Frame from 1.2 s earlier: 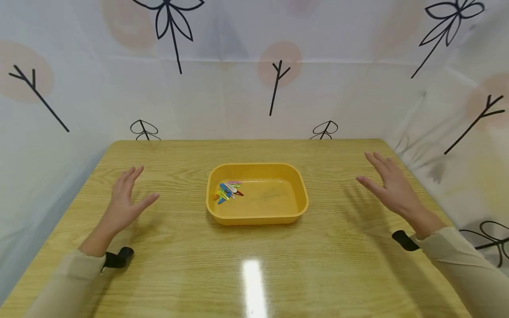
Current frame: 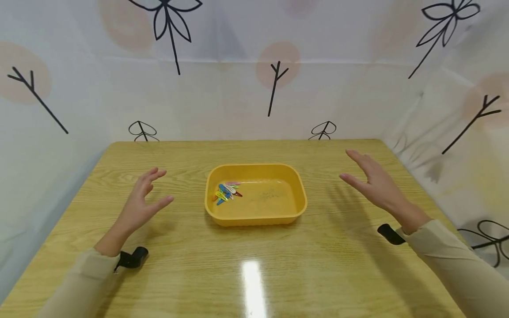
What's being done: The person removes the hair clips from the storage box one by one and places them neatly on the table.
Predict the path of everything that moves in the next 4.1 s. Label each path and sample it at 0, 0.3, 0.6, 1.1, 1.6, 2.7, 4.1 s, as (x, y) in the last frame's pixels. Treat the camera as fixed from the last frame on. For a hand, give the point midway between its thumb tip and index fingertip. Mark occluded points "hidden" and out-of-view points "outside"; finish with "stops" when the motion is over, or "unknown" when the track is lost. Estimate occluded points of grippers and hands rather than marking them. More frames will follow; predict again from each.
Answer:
left hand: (174, 186) (179, 187) (185, 188) (198, 192) (210, 193) (218, 204) unknown

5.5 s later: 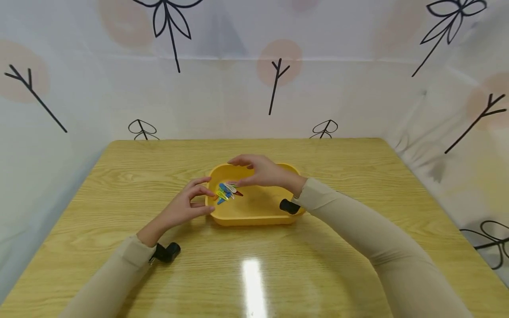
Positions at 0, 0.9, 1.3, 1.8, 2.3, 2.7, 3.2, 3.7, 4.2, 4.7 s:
yellow hair clip: (223, 195) (223, 195) (223, 195) (222, 195) (221, 197) (221, 198) (219, 190) (220, 184) (230, 177) (255, 168)
right hand: (239, 174) (229, 189) (228, 193) (228, 196) (229, 198) (230, 200) (228, 193) (227, 186) (236, 179) (260, 170)

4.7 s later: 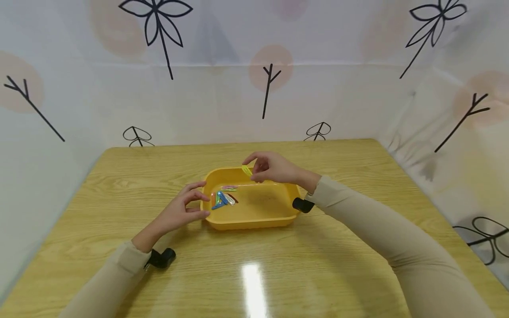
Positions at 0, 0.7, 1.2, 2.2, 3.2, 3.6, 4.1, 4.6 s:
yellow hair clip: (247, 170) (275, 164) (290, 163) (305, 171) (305, 181) stops
right hand: (254, 173) (282, 166) (297, 164) (314, 170) (314, 180) (314, 181) (317, 174) (312, 164)

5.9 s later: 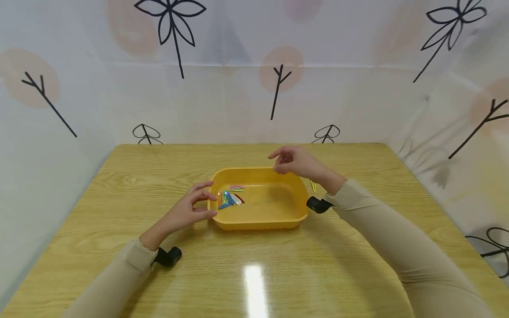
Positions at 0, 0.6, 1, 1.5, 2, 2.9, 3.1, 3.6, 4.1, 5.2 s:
right hand: (278, 164) (266, 169) (257, 172) (248, 180) (235, 188) (233, 200) (232, 201) (233, 202) (233, 202) (236, 191)

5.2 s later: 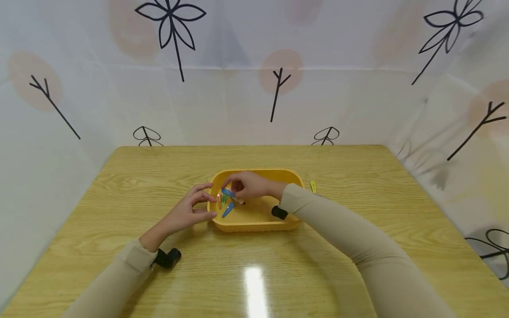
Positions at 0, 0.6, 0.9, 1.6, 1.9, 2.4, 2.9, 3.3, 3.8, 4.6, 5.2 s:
blue hair clip: (228, 193) (237, 177) (248, 168) (271, 165) (280, 166) (294, 166) (310, 171) (315, 174) (321, 180) (319, 188) (320, 188)
right hand: (235, 193) (244, 177) (254, 167) (278, 165) (287, 165) (302, 166) (317, 169) (323, 173) (329, 179) (328, 186) (330, 185)

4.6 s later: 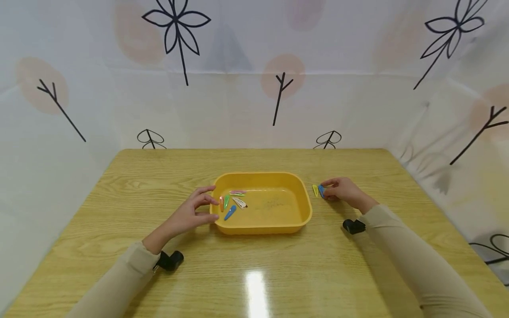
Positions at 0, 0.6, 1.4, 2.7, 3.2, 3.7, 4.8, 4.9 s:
right hand: (330, 190) (332, 188) (329, 171) (291, 167) (274, 171) (263, 178) (248, 191) (247, 192)

